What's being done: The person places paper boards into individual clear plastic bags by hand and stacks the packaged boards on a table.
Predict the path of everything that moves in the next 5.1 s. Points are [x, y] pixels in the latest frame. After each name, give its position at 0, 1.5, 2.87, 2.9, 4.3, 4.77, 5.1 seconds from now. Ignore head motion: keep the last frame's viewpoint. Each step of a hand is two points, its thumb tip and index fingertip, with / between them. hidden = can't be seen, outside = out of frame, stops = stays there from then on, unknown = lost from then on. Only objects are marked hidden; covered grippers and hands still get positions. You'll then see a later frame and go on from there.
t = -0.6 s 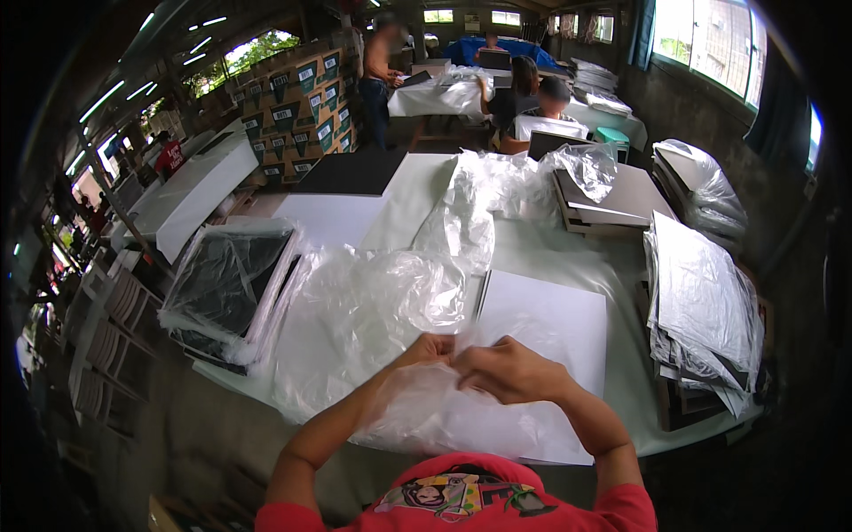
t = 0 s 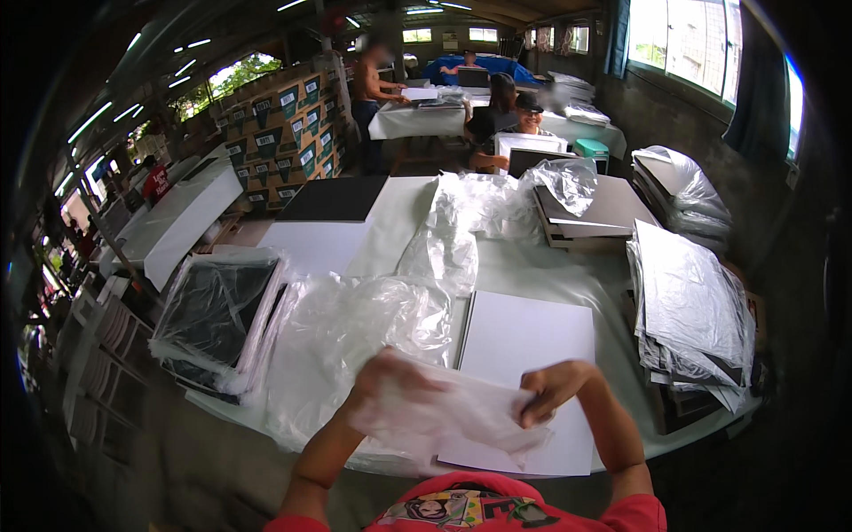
clear plastic bag: [453, 412] [427, 378] [531, 351] [530, 349] [532, 319] [550, 297] [540, 286]
white paper board with black back: [522, 378] [522, 378] [522, 378] [522, 378] [522, 391] [539, 358] [532, 347]
left hand: [394, 391]/[437, 381] [243, 365]/[228, 314] [440, 337]/[457, 318] [443, 337]/[458, 319] [463, 306]/[471, 287] [471, 285]/[480, 274] [454, 265]/[468, 273]
right hand: [516, 420]/[527, 416] [588, 373]/[567, 371] [598, 359]/[598, 347] [596, 354]/[597, 341] [593, 328]/[596, 318] [618, 300]/[615, 295] [620, 286]/[608, 285]

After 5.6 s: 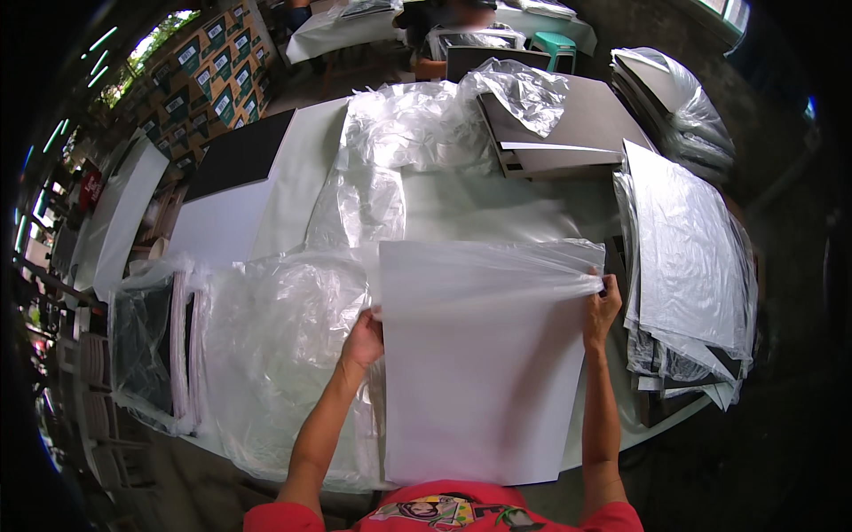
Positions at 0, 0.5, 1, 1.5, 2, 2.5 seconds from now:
clear plastic bag: [486, 277] [486, 350] [504, 384] [499, 402] [703, 275] [708, 274]
white paper board with black back: [485, 356] [482, 371] [504, 381] [502, 398] [702, 271] [706, 276]
left hand: [372, 306]/[392, 300] [371, 415]/[388, 412] [369, 463]/[391, 457] [357, 350]/[317, 322] [304, 300]/[303, 288] [343, 299]/[314, 274]
right hand: [589, 281]/[593, 286] [573, 428]/[575, 422] [536, 514]/[545, 503] [492, 495]/[482, 472] [756, 403]/[771, 386] [704, 351]/[710, 358]

